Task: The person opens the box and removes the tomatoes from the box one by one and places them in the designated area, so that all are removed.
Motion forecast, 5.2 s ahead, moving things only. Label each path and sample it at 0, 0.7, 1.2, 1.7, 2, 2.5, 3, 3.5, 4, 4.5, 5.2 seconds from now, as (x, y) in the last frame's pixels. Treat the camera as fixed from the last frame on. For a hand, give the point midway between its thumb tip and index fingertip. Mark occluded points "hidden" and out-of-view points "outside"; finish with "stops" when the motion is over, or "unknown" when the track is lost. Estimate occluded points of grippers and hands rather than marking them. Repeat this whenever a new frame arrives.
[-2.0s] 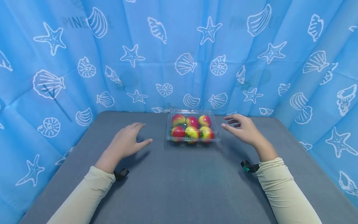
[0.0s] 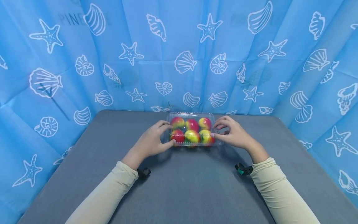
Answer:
left hand: (178, 135) (172, 126) (169, 124) (168, 127) stops
right hand: (216, 131) (222, 122) (223, 124) (223, 126) (223, 126) (222, 127) (222, 127) (221, 127) (221, 127) stops

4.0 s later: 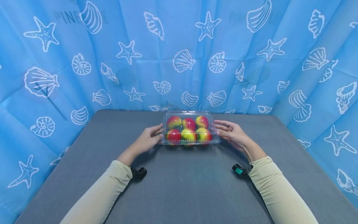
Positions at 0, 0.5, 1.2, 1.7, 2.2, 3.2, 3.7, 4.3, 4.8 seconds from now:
clear plastic clamshell box: (189, 129) (189, 129) (188, 130) (187, 130) (187, 130) (190, 130) (191, 132) (192, 137) (193, 141)
left hand: (167, 129) (166, 129) (165, 129) (165, 129) (165, 130) (169, 131) (169, 132) (170, 137) (170, 140)

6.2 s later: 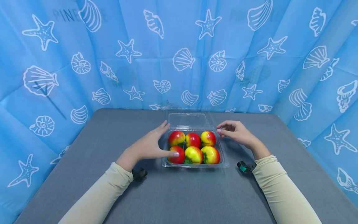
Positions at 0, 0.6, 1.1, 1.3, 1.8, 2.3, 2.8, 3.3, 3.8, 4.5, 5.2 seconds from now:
red and yellow tomato: (208, 138) (208, 138) (208, 138) (208, 138) (208, 138) (208, 138) (208, 138) (208, 137) (211, 134) (218, 126) (231, 121)
left hand: (177, 138) (182, 144) unknown
right hand: (222, 130) (218, 129) (213, 134) (213, 134) (211, 136) (210, 137) (211, 137) (211, 136) (216, 130) (224, 121) (240, 117)

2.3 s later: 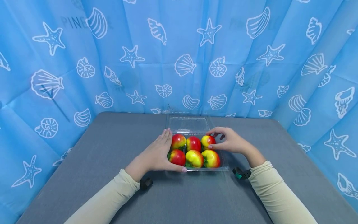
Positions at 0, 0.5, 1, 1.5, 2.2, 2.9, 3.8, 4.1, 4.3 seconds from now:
red and yellow tomato: (208, 142) (208, 142) (208, 141) (211, 138) (218, 130) (232, 125) (238, 130) stops
right hand: (210, 141) (211, 141) (212, 140) (216, 134) (225, 125) (240, 121) (247, 127) (247, 129) (247, 130)

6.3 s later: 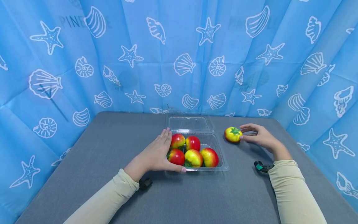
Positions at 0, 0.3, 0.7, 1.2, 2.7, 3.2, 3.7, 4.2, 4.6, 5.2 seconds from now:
right hand: (243, 132) (246, 129) (244, 125) (233, 126) (212, 144) (210, 149) (209, 152) (209, 156) stops

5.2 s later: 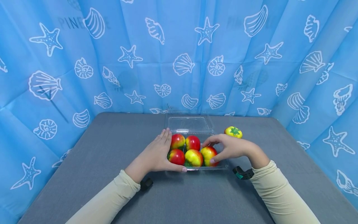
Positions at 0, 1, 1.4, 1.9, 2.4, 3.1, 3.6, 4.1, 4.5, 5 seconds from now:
red and yellow tomato: (210, 156) (214, 143) (217, 138) (221, 135) (226, 132) (233, 129) (237, 126) (243, 126) (248, 125) (251, 127)
right hand: (210, 155) (218, 141) (222, 136) (226, 132) (232, 130) (238, 124) (243, 124) (249, 122) (255, 122) (259, 124)

